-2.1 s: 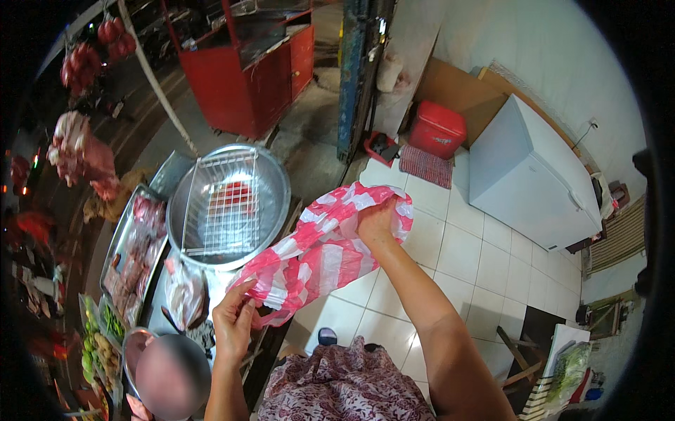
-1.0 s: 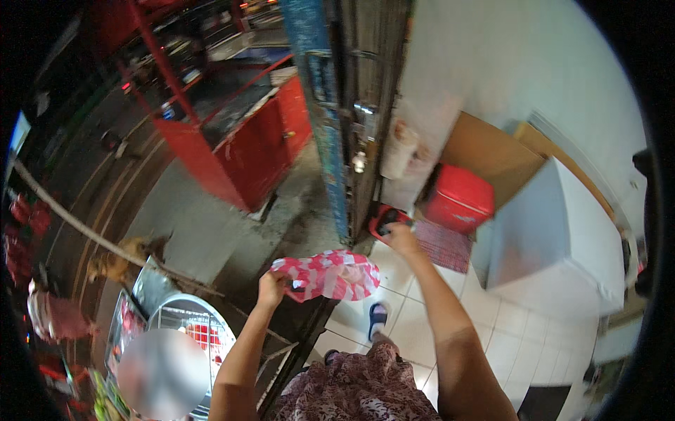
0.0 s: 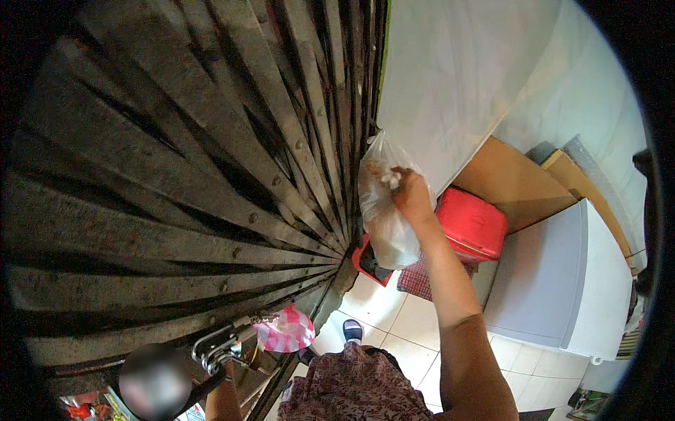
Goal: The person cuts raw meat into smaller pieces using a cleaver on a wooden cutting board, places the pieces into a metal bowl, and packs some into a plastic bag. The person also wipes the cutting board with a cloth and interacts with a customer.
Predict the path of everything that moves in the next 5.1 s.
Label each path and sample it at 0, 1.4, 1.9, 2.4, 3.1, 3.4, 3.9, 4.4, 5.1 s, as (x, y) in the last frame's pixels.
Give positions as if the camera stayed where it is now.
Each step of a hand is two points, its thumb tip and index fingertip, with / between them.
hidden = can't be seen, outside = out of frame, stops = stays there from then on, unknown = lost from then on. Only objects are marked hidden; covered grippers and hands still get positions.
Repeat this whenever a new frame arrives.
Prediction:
pink and white striped plastic bag: (285, 329) (224, 351) (254, 341) (254, 345) (303, 323) (313, 320) (317, 337) (266, 338) (217, 376)
clear plastic bag of scraps: (388, 205) hidden hidden (395, 196) (395, 188) (414, 172) (424, 248) (323, 352) (240, 343)
left hand: (225, 345)/(216, 333) (240, 376)/(243, 345) (216, 349)/(214, 352) (221, 330)/(222, 330) (232, 344)/(238, 342) (257, 332)/(262, 333) (270, 326)/(274, 329) (254, 340)/(254, 320) (201, 349)/(208, 351)
right hand: (394, 189)/(391, 171) (248, 341)/(245, 334) (283, 351)/(277, 340) (403, 210)/(424, 193) (407, 150)/(408, 147) (435, 130)/(428, 124) (474, 214)/(472, 201) (351, 332)/(345, 325) (254, 335)/(251, 330)

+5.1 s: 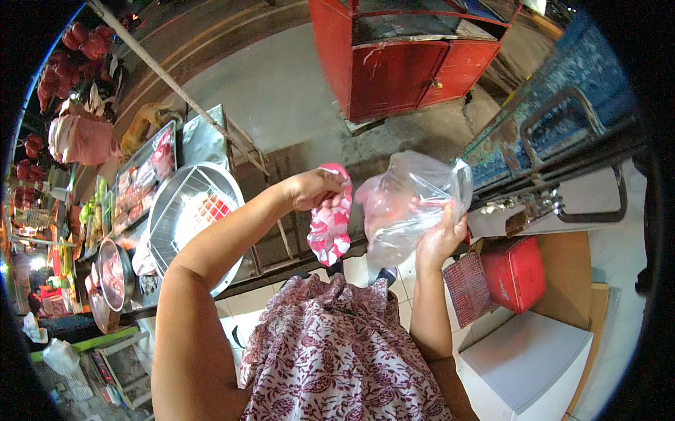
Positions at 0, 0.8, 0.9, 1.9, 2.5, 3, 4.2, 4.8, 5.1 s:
pink and white striped plastic bag: (330, 221) (317, 174) (317, 174) (369, 164) (337, 130) (347, 134) (342, 131) (348, 89) (359, 78)
clear plastic bag of scraps: (409, 205) (348, 225) (346, 225) (344, 215) (336, 173) (317, 153) (330, 151) (349, 106) (350, 93)
left hand: (344, 183)/(346, 190) (356, 193)/(362, 167) (364, 196)/(370, 170) (358, 144)/(365, 139) (311, 100)/(327, 101) (287, 161)/(288, 158) (289, 141)/(296, 146) (340, 117)/(325, 99) (337, 89)/(339, 88)
right hand: (450, 207)/(445, 202) (376, 181)/(369, 186) (368, 183)/(362, 188) (347, 164)/(342, 165) (374, 176)/(366, 173) (378, 104)/(370, 108) (378, 92)/(374, 90) (363, 58)/(361, 51) (396, 52)/(395, 49)

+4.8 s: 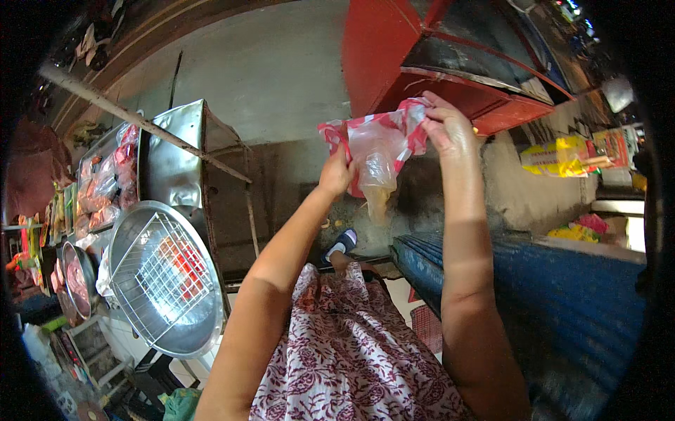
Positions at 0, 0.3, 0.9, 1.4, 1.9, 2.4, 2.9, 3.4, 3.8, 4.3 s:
pink and white striped plastic bag: (382, 137) (397, 114) (387, 137) (388, 135) (371, 129) (369, 142) (371, 127) (360, 98) (346, 106) (341, 122)
clear plastic bag of scraps: (377, 163) (379, 131) (354, 128) (365, 120) (379, 111) (351, 128) (377, 136) (362, 104) (359, 100) (350, 125)
left hand: (358, 166)/(343, 133) (362, 117)/(364, 114) (323, 145)/(334, 122) (348, 125)/(342, 124) (379, 106)/(380, 113) (336, 122)/(335, 121) (357, 101)/(361, 102) (342, 82)/(347, 76) (337, 82)/(343, 78) (325, 91)/(331, 92)
right hand: (424, 109)/(422, 92) (459, 101)/(457, 93) (446, 111)/(445, 101) (445, 115)/(446, 104) (407, 106)/(406, 99) (427, 121)/(429, 115) (426, 129)/(426, 119) (384, 119)/(395, 98) (374, 134)/(377, 131) (372, 123)/(371, 112)

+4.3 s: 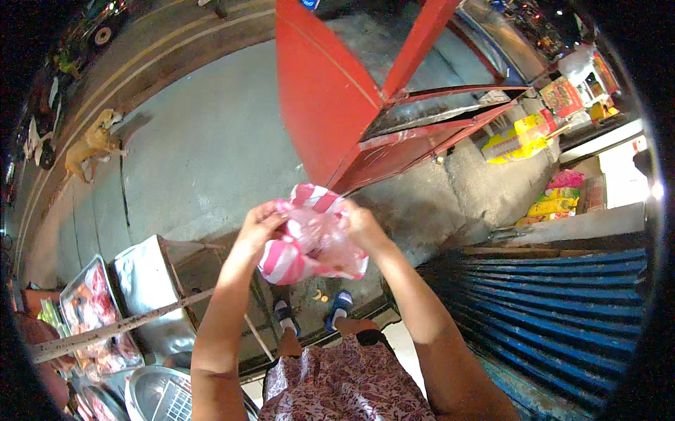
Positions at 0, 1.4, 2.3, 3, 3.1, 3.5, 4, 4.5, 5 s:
pink and white striped plastic bag: (311, 236) (427, 179) (417, 178) (418, 181) (419, 179) (420, 183) (414, 172) (422, 169) (438, 160)
clear plastic bag of scraps: (322, 237) (432, 186) (412, 187) (418, 194) (418, 190) (424, 193) (410, 177) (421, 181) (436, 163)
left hand: (284, 211)/(291, 208) (432, 113)/(428, 118) (436, 109)/(435, 115) (444, 128)/(439, 123) (441, 127)/(439, 120) (441, 141)/(436, 134) (445, 115)/(441, 115) (445, 124)/(440, 124) (453, 106)/(442, 109)
right hand: (342, 220)/(338, 205) (407, 81)/(404, 81) (449, 83)/(439, 68) (438, 99)/(430, 97) (436, 98)/(429, 97) (432, 96)/(428, 95) (443, 124)/(438, 124) (449, 128)/(447, 129) (461, 85)/(457, 81)

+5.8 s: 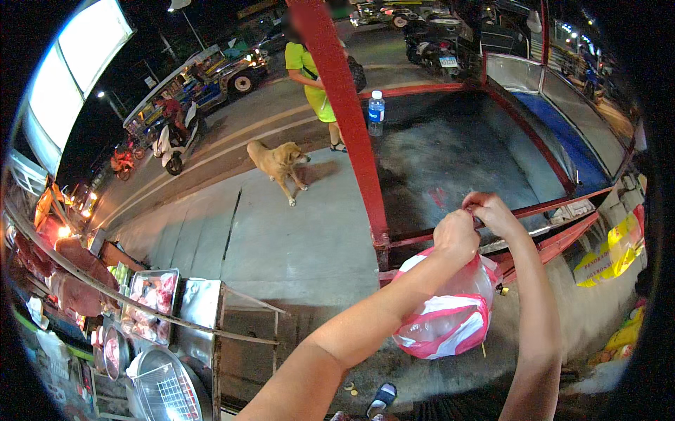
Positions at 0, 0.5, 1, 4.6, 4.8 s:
pink and white striped plastic bag: (445, 303) (450, 303) (440, 310) (437, 323) (437, 323)
left hand: (472, 232)/(462, 230) (470, 226)/(464, 221) (476, 232)/(477, 235) outside outside
right hand: (471, 210)/(465, 210) (464, 211)/(463, 213) (485, 231)/(484, 223) unknown

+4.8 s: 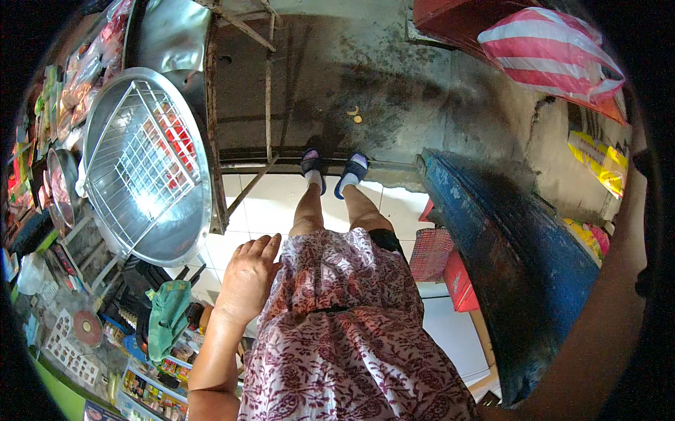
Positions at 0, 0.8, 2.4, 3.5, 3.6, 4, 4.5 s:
left hand: (278, 265)/(275, 236) (297, 299)/(303, 278) (228, 278)/(230, 273) (276, 293)/(277, 286) (290, 279)/(290, 270) (264, 260)/(263, 254) (289, 289)/(287, 283)
right hand: (540, 2)/outside (408, 270)/(408, 264) (526, 318)/(527, 312) outside (537, 414)/outside (563, 367)/(571, 389) (590, 343)/(598, 356)

